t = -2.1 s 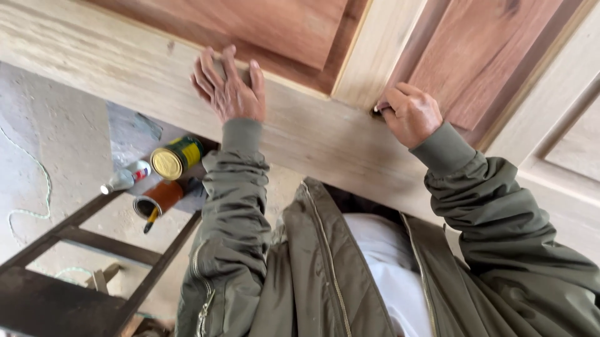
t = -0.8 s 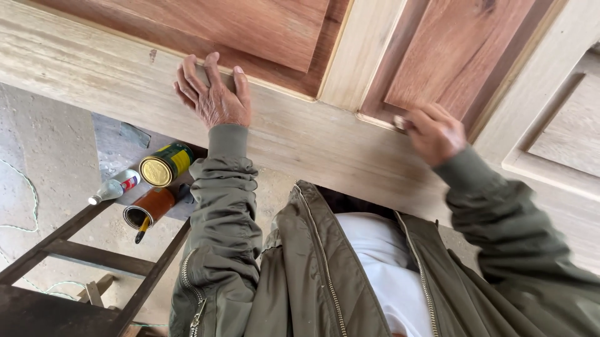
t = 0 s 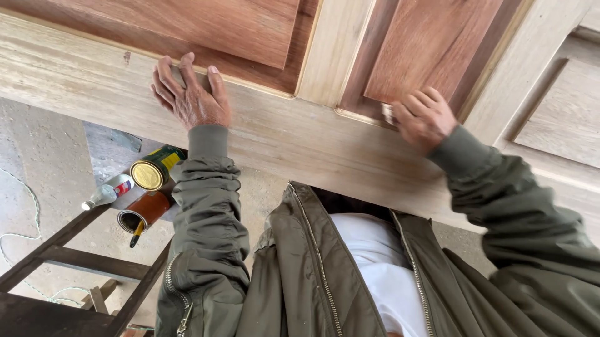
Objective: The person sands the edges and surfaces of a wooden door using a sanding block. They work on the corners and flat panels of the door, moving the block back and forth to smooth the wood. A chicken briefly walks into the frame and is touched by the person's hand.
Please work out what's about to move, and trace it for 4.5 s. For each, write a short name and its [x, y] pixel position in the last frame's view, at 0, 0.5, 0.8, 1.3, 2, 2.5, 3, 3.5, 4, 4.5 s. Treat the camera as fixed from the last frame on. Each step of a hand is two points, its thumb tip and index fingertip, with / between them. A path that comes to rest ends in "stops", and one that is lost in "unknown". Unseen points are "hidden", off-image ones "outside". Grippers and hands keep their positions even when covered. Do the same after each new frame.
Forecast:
folded piece of sandpaper: [388, 113] [401, 117] [365, 107] [372, 107] [419, 122] [418, 124] [413, 119] [395, 114] [386, 109] [529, 118]
left hand: [211, 68]/[193, 57] [211, 68]/[192, 57] [211, 69]/[191, 57] [211, 68]/[192, 56] [212, 68]/[192, 56] [214, 70]/[192, 58] [213, 66]/[192, 56] [212, 65]/[191, 55] [212, 62]/[191, 53] [225, 59]/[198, 41]
right hand: [398, 106]/[395, 108] [415, 112]/[408, 115] [370, 100]/[381, 110] [380, 99]/[388, 111] [425, 115]/[430, 121] [426, 127]/[427, 124] [421, 124]/[423, 120] [405, 117]/[407, 114] [399, 115]/[397, 110] [525, 115]/[538, 126]

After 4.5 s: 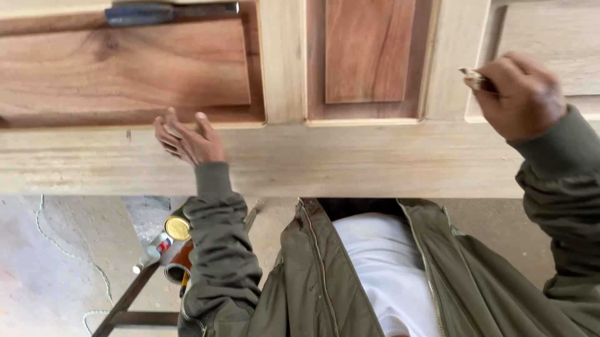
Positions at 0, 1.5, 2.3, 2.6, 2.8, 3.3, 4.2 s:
folded piece of sandpaper: [473, 80] [425, 159] [312, 119] [321, 112] [302, 129] [300, 133] [311, 132]
left hand: [197, 115]/[171, 109] [312, 127]/[293, 137] [278, 126]/[276, 126] [301, 155]/[302, 125] [289, 148]/[289, 123] [278, 153]/[275, 123] [277, 156]/[264, 122]
right hand: [469, 78]/[485, 84] [421, 156]/[424, 161] [317, 117]/[321, 118] [328, 113]/[322, 106] [307, 131]/[301, 118] [305, 137]/[299, 124] [317, 136]/[311, 121]

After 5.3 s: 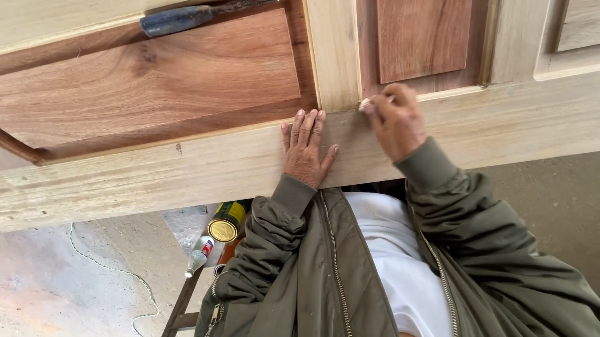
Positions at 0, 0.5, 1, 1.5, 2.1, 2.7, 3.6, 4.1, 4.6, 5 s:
folded piece of sandpaper: [367, 107] [363, 116] [367, 114] [369, 116] [364, 114] [389, 103] [396, 96] [431, 96] [444, 73] [372, 94]
left hand: [338, 146]/[322, 112] [337, 148]/[324, 114] [337, 150]/[322, 114] [340, 147]/[325, 113] [337, 148]/[322, 114] [366, 149]/[361, 143] [356, 123]/[352, 123] [389, 118]/[377, 95] [392, 125]/[369, 102] [365, 141]/[353, 136]
right hand: [370, 106]/[373, 101] [359, 117]/[364, 101] [370, 116]/[364, 106] [366, 111]/[366, 108] [361, 112]/[362, 104] [393, 106]/[388, 94] [397, 103]/[398, 90] [444, 99]/[431, 94] [441, 76]/[438, 67] [379, 96]/[384, 91]

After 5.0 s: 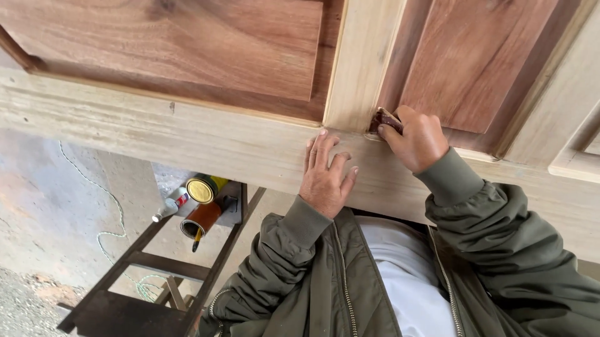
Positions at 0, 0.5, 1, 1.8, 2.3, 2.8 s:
folded piece of sandpaper: [383, 122] [383, 116] [385, 118] [437, 107] [466, 123] [438, 97]
left hand: [357, 168]/[347, 159] [355, 169]/[345, 160] [356, 168]/[346, 161] [406, 171]/[399, 149] [382, 167]/[378, 152] [402, 163]/[391, 144]
right hand: [389, 127]/[397, 124] [384, 122]/[396, 118] [387, 118]/[397, 119] [446, 101]/[449, 115] [473, 123]/[475, 107] [437, 95]/[442, 85]

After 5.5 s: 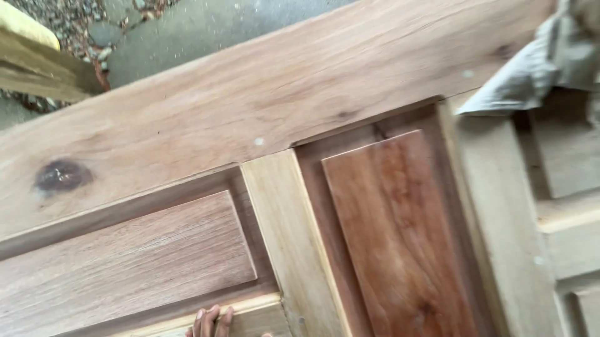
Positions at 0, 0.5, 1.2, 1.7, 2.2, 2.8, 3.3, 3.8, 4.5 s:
folded piece of sandpaper: hidden hidden hidden hidden hidden hidden [324, 156] [338, 179] [363, 221]

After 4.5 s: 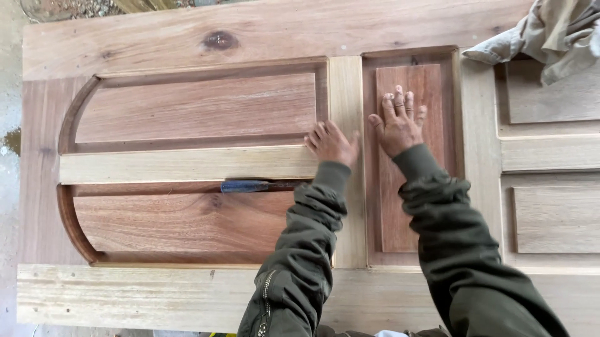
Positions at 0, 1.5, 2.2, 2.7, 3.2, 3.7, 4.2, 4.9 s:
folded piece of sandpaper: [398, 92] [407, 139] [418, 139] [420, 146] [426, 148] [414, 159] [388, 107] [376, 134]
left hand: [357, 136]/[329, 124] [503, 287]/[486, 289] [421, 206]/[419, 193] [408, 207]/[399, 170] [422, 185]/[408, 160] [415, 195]/[425, 166] [388, 137]/[395, 108] [363, 175]/[357, 142]
right hand: [368, 118]/[386, 97] [418, 158]/[409, 139] [425, 161]/[420, 141] [424, 168]/[420, 149] [429, 175]/[428, 153] [417, 186]/[414, 167] [387, 125]/[388, 107] [396, 155]/[377, 134]

